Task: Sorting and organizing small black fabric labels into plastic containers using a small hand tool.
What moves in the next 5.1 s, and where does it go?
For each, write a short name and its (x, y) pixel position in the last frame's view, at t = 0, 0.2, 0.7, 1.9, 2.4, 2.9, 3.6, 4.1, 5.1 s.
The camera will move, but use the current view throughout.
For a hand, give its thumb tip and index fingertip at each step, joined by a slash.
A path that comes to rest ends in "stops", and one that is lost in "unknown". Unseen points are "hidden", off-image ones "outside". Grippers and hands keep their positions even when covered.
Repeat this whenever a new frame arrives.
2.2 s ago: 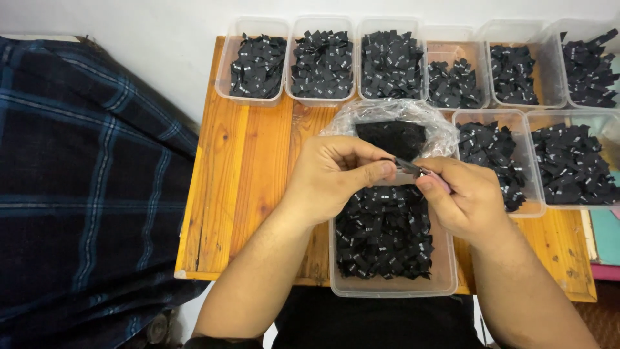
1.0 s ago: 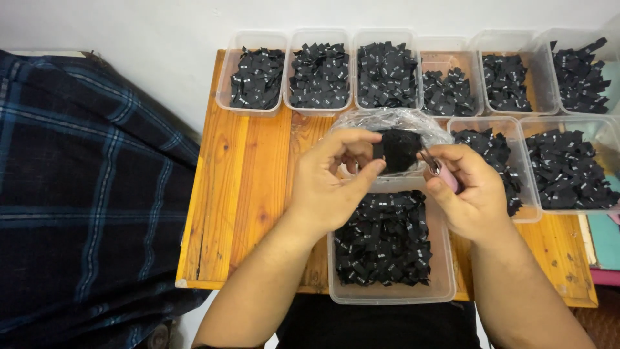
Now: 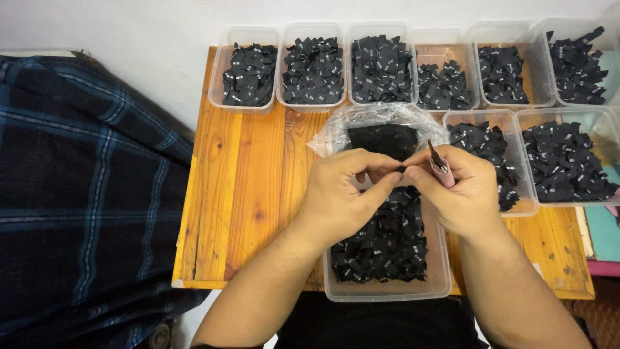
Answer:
pink-handled thread snips: (440, 167) (439, 167) (424, 170) stops
small black fabric label: (401, 170) (400, 168) (382, 155) stops
left hand: (397, 175)/(399, 167) (396, 173)/(398, 168) (379, 154)/(382, 143) (381, 161)/(383, 155) stops
right hand: (405, 167)/(408, 162) (406, 167)/(408, 164) (428, 169)/(413, 164) (417, 180)/(412, 167) stops

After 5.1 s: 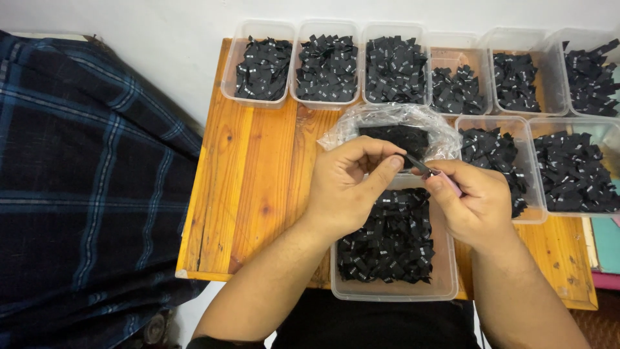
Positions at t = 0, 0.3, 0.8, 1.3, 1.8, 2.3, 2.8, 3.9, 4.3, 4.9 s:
pink-handled thread snips: (435, 174) (435, 175) (441, 166) (441, 164) (437, 169) (430, 168) (427, 185) (433, 174) stops
small black fabric label: (403, 158) (404, 159) (394, 148) (386, 145) (384, 147) (382, 143) (377, 139) (401, 150) stops
left hand: (399, 161)/(403, 154) (400, 162)/(404, 152) (390, 153)/(389, 143) (389, 149)/(387, 140) (391, 153)/(386, 138) (380, 145)/(376, 139) (376, 143)/(377, 134) (397, 154)/(398, 144) (397, 157)/(397, 147) (395, 154)/(384, 127)
right hand: (430, 177)/(420, 170) (432, 176)/(420, 170) (436, 165)/(432, 160) (436, 168)/(433, 157) (431, 175)/(429, 162) (421, 176)/(426, 164) (421, 191)/(426, 190) (430, 179)/(426, 164) stops

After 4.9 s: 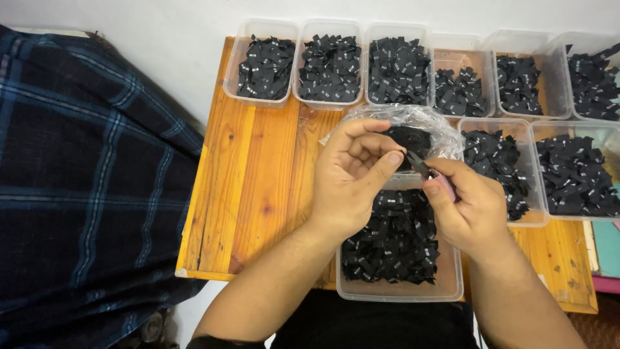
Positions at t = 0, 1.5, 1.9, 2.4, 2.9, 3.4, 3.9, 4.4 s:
left hand: (399, 155)/(388, 128) (405, 163)/(393, 136) (405, 162)/(391, 136) (406, 165)/(393, 136) stops

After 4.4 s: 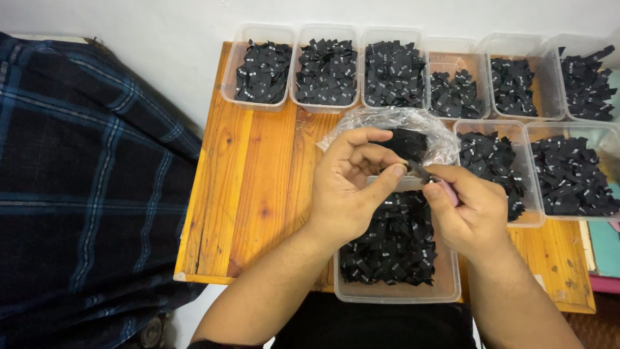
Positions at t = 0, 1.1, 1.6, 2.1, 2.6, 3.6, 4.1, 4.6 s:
pink-handled thread snips: (436, 181) (464, 171) (459, 143) (430, 73) (440, 113) (445, 189) (450, 177) (454, 177)
small black fabric label: (407, 166) (425, 174) hidden hidden hidden hidden hidden hidden
small black fabric label: hidden hidden hidden hidden (407, 193) (405, 169) (410, 170) (412, 171)
left hand: (402, 169)/(388, 138) (409, 177)/(413, 165) (392, 243)/(402, 239) (402, 236)/(405, 237) (402, 194)/(409, 155) (399, 166)/(402, 164) (411, 174)/(411, 162) (405, 173)/(408, 162)
right hand: (433, 183)/(429, 169) (440, 174)/(441, 180) (444, 144)/(447, 135) (427, 86)/(426, 83) (423, 120)/(417, 123) (413, 173)/(410, 170) (415, 172)/(419, 164) (416, 167)/(423, 164)

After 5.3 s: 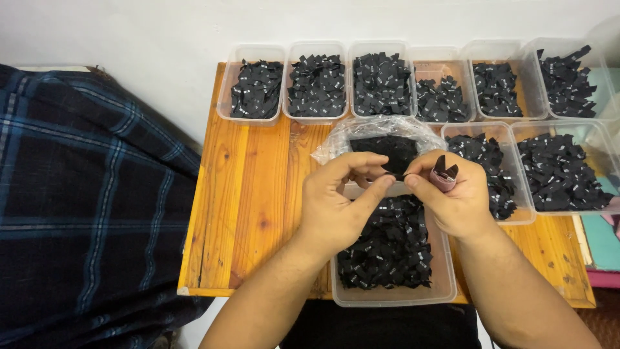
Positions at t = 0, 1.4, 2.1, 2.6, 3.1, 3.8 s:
pink-handled thread snips: (444, 175) (441, 174) (426, 190) (421, 192) (425, 192) (411, 176)
small black fabric label: (399, 177) (397, 173) (390, 181) (387, 182) (387, 179) (376, 170)
left hand: (390, 176)/(386, 158) (388, 172)/(387, 162) (387, 171)/(385, 166) (379, 167)/(380, 164) (373, 166)/(381, 159) (373, 172)/(372, 165)
right hand: (404, 175)/(411, 171) (403, 174)/(405, 171) (391, 188)/(396, 187) (390, 189)/(394, 191) (395, 184)/(397, 186) (413, 171)/(396, 175)

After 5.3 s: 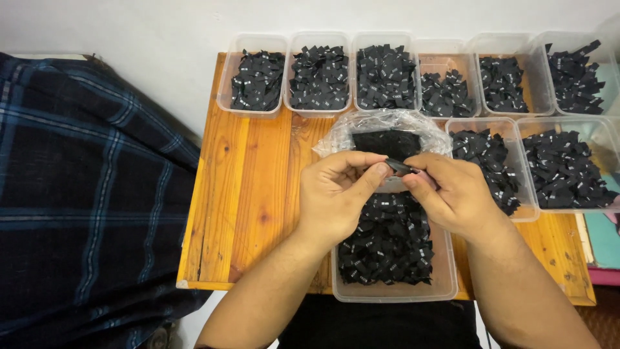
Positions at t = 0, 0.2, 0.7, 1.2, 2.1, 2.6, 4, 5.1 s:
pink-handled thread snips: (414, 173) (413, 173) (415, 171) (424, 163) (416, 167) (415, 167) (413, 172) (439, 171)
small black fabric label: (388, 164) (388, 163) (388, 161) (385, 157) (387, 158) (388, 162) (387, 164) (404, 174)
left hand: (385, 165)/(385, 156) (385, 165)/(385, 156) (384, 161)/(384, 154) (384, 162)/(384, 147) (382, 161)/(381, 152) (388, 163)/(385, 159) (383, 162)/(383, 158) (398, 176)/(396, 157)
right hand: (406, 170)/(403, 170) (407, 171)/(403, 171) (408, 169)/(406, 175) (417, 158)/(409, 165) (411, 168)/(406, 168) (412, 165)/(405, 168) (410, 170)/(404, 173) (411, 172)/(412, 167)

